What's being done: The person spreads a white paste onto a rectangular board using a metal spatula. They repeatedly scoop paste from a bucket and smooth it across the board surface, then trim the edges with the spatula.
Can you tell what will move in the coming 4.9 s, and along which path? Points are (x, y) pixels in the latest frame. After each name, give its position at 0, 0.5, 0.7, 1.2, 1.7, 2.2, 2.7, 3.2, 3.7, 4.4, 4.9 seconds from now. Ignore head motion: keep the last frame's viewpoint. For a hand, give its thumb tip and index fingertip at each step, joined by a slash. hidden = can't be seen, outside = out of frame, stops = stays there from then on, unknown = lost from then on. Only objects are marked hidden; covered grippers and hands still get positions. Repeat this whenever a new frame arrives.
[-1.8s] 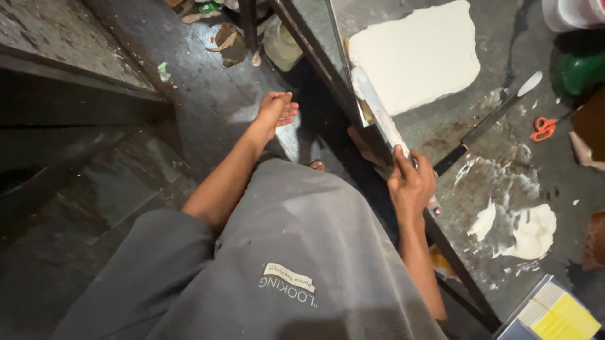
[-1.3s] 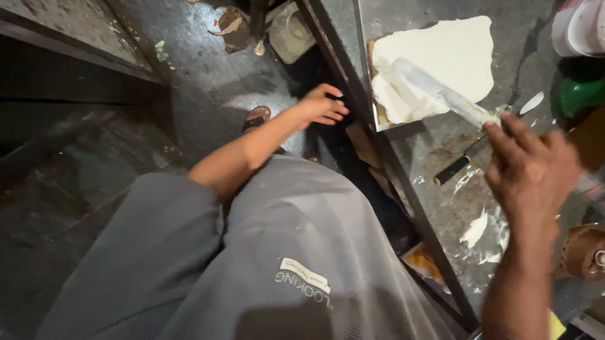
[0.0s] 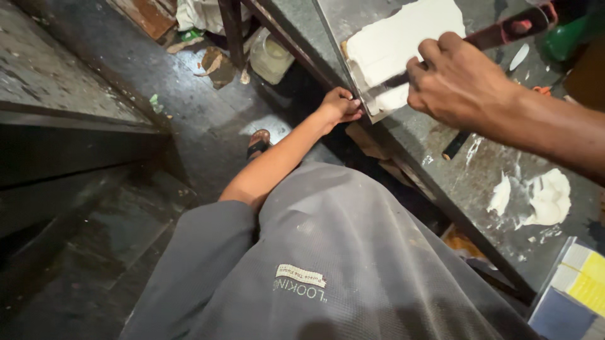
metal tray with white frosted cake: (397, 33) (388, 30) (379, 29) (379, 36) (396, 40) (386, 43) (409, 53) (396, 59) (404, 56) (411, 59) (364, 65)
long metal spatula with reddish handle: (454, 55) (438, 43) (421, 22) (404, 13) (469, 77) (445, 64) (461, 96) (530, 201) (486, 258) (511, 230) (500, 246)
left hand: (358, 102)/(350, 98) (360, 104)/(351, 100) (360, 104)/(352, 100) (359, 106)/(351, 103) (354, 103)/(346, 99) (350, 101)/(343, 98) (354, 129)/(355, 102) (347, 120)/(350, 116) (315, 87)/(325, 87) (341, 106)/(349, 103) (305, 82)/(317, 81)
right hand: (437, 97)/(440, 92) (440, 66)/(446, 65) (431, 50)/(424, 44) (416, 37)/(416, 29) (446, 120)/(449, 114) (432, 95)/(431, 85) (454, 122)/(465, 105) (505, 214)/(524, 205) (477, 262)/(478, 256) (501, 237)/(507, 234) (490, 257)/(489, 258)

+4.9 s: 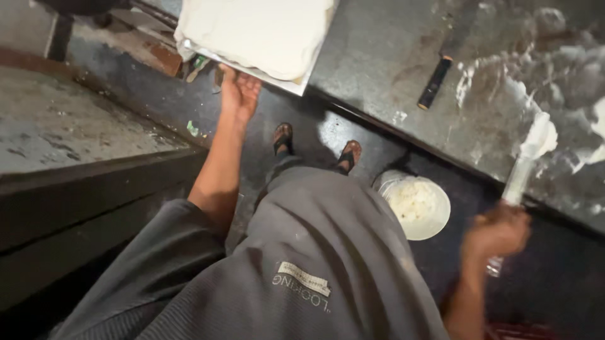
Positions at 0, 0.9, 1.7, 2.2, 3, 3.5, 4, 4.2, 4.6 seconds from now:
metal tray with white frosted cake: (257, 21) outside (291, 8) outside outside outside (315, 17) (288, 6) (308, 2)
long metal spatula with reddish handle: (515, 189) (483, 195) (401, 30) outside outside (299, 22) outside outside (465, 76)
left hand: (221, 62)/(244, 57) (293, 82)/(278, 72) (281, 80)/(273, 72) (297, 75)/(287, 68) (303, 77)/(290, 70) (296, 75)/(285, 69) (294, 79)/(284, 73) (294, 81)/(284, 74) (288, 81)/(291, 81)
right hand: (502, 205)/(502, 207) (469, 201)/(487, 196) (424, 56)/(407, 43) (226, 44)/(230, 31) (259, 41)/(269, 34) (306, 66)/(310, 57) (216, 5)/outside (247, 33)/(257, 31) (476, 113)/(487, 88)

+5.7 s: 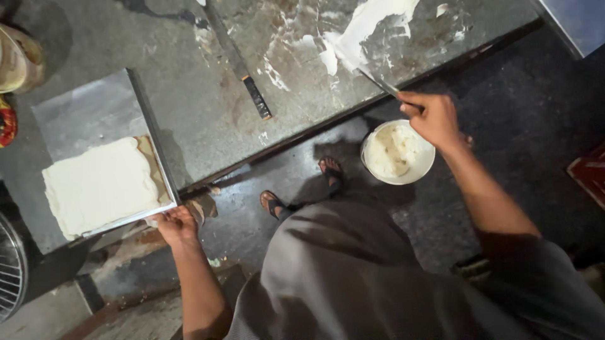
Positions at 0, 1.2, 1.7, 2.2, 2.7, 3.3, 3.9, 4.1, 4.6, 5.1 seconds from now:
metal tray with white frosted cake: (102, 159) (113, 169) (112, 175) (142, 192) (170, 131) (172, 127) (164, 123) (158, 125) (158, 127) (167, 133)
long metal spatula with reddish handle: (395, 93) (351, 88) (334, 103) (340, 108) (170, 133) (75, 210) (98, 193) (117, 180) (98, 178) (64, 210)
left hand: (148, 212)/(158, 200) (167, 213)/(178, 198) (166, 215)/(175, 205) (189, 209)/(186, 201) (187, 187)/(178, 187) (194, 175)/(187, 176) (190, 175)/(184, 175) (183, 181)/(177, 182) (181, 184)/(177, 186) (186, 183)/(182, 184)
right hand: (408, 107)/(404, 93) (372, 110)/(368, 95) (340, 117)/(343, 114) (344, 121)/(347, 106) (201, 132)/(179, 133) (101, 214)/(110, 207) (122, 204)/(127, 193) (139, 193)/(145, 183) (142, 194)/(146, 182) (97, 222)/(102, 212)

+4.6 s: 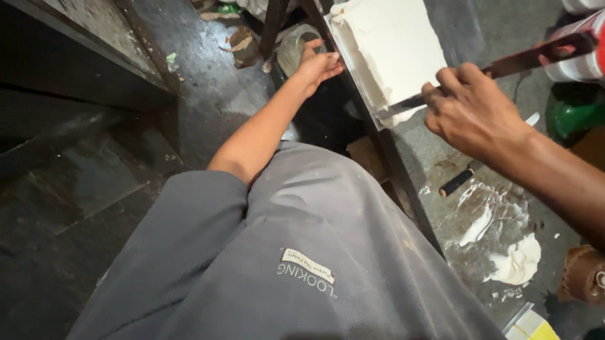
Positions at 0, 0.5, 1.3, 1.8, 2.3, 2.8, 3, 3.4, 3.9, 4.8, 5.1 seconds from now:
metal tray with white frosted cake: (411, 49) (407, 62) (416, 57) (412, 68) (414, 68) (407, 59) (402, 54) (375, 30) (370, 35) (391, 34) (387, 48)
long metal spatula with reddish handle: (484, 76) (446, 3) (447, 28) (414, 1) (410, 9) (454, 84) (459, 82) (418, 59) (431, 117) (425, 280) (429, 242)
left hand: (335, 57)/(322, 42) (340, 68)/(328, 52) (350, 69)/(338, 52) (348, 72)/(337, 55) (349, 71)/(338, 54) (335, 59)/(320, 45) (327, 48)/(324, 47) (317, 46)/(321, 57) outside/(305, 22) (325, 38)/(333, 52) (332, 51)/(340, 59)
right hand: (453, 121)/(453, 117) (414, 41)/(412, 37) (436, 42)/(448, 48) (412, 28)/(417, 34) (417, 23)/(424, 29) (438, 106)/(449, 109) (441, 115)/(448, 111) (421, 83)/(424, 74) (425, 116)/(440, 101) (422, 281)/(434, 281) (423, 246)/(431, 244)

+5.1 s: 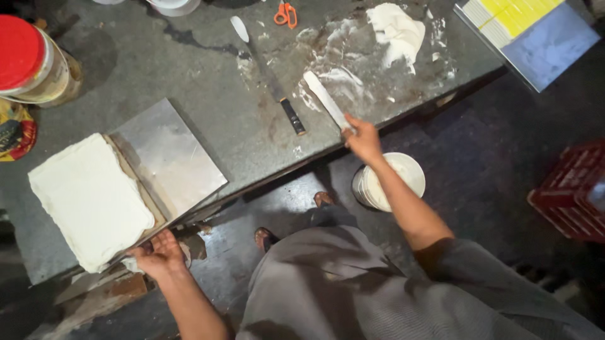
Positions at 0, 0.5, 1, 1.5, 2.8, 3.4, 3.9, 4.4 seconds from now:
metal tray with white frosted cake: (128, 182) (106, 206) (120, 204) (124, 210) (170, 162) (181, 154) (182, 156) (176, 160)
long metal spatula with reddish handle: (343, 123) (374, 80) (408, 117) (381, 145) (90, 237) (96, 222) (62, 242) (29, 257)
left hand: (128, 246)/(140, 229) (128, 269)/(145, 236) (143, 269)/(150, 242) (142, 271)/(153, 241) (191, 206)/(189, 205) (201, 196)/(193, 197) (200, 197)/(192, 198) (197, 200)/(191, 202)
right hand: (346, 132)/(347, 118) (372, 89)/(372, 78) (408, 131)/(405, 122) (387, 157)/(388, 144) (108, 245)/(104, 242) (119, 236)/(122, 220) (97, 260)/(89, 250) (52, 253)/(57, 245)

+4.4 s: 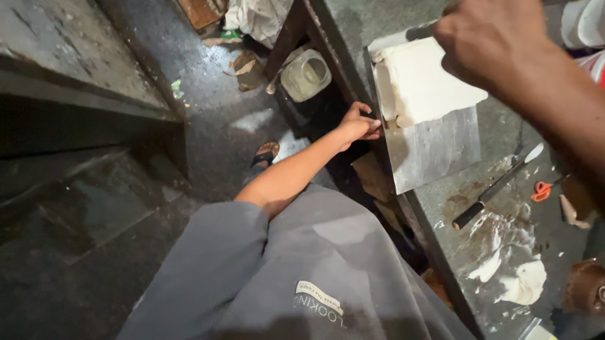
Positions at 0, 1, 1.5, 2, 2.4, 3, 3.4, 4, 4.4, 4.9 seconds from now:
metal tray with white frosted cake: (427, 106) (406, 101) (392, 105) (400, 93) (374, 51) (394, 58) (388, 78) (354, 36) (343, 56) (372, 64)
long metal spatula with reddish handle: (458, 23) (458, 99) (470, 74) (485, 211) (456, 295) (443, 250) (445, 287) (453, 247) (455, 168) (431, 92)
left hand: (378, 123)/(369, 113) (362, 112)/(353, 102) (352, 109)/(346, 105) (362, 137)/(353, 129) (292, 52)/(284, 59) (356, 113)/(323, 85) (305, 78)/(316, 84) (296, 69)/(304, 62) (299, 66)/(310, 73) (307, 55)/(311, 66)
right hand: (462, 49)/(465, 51) (446, 120)/(452, 122) (457, 89)/(454, 62) (473, 215)/(503, 205) (444, 298)/(460, 299) (437, 263)/(448, 258) (432, 290)/(437, 288) (450, 250)/(459, 248) (460, 194)/(455, 173) (406, 125)/(404, 120)

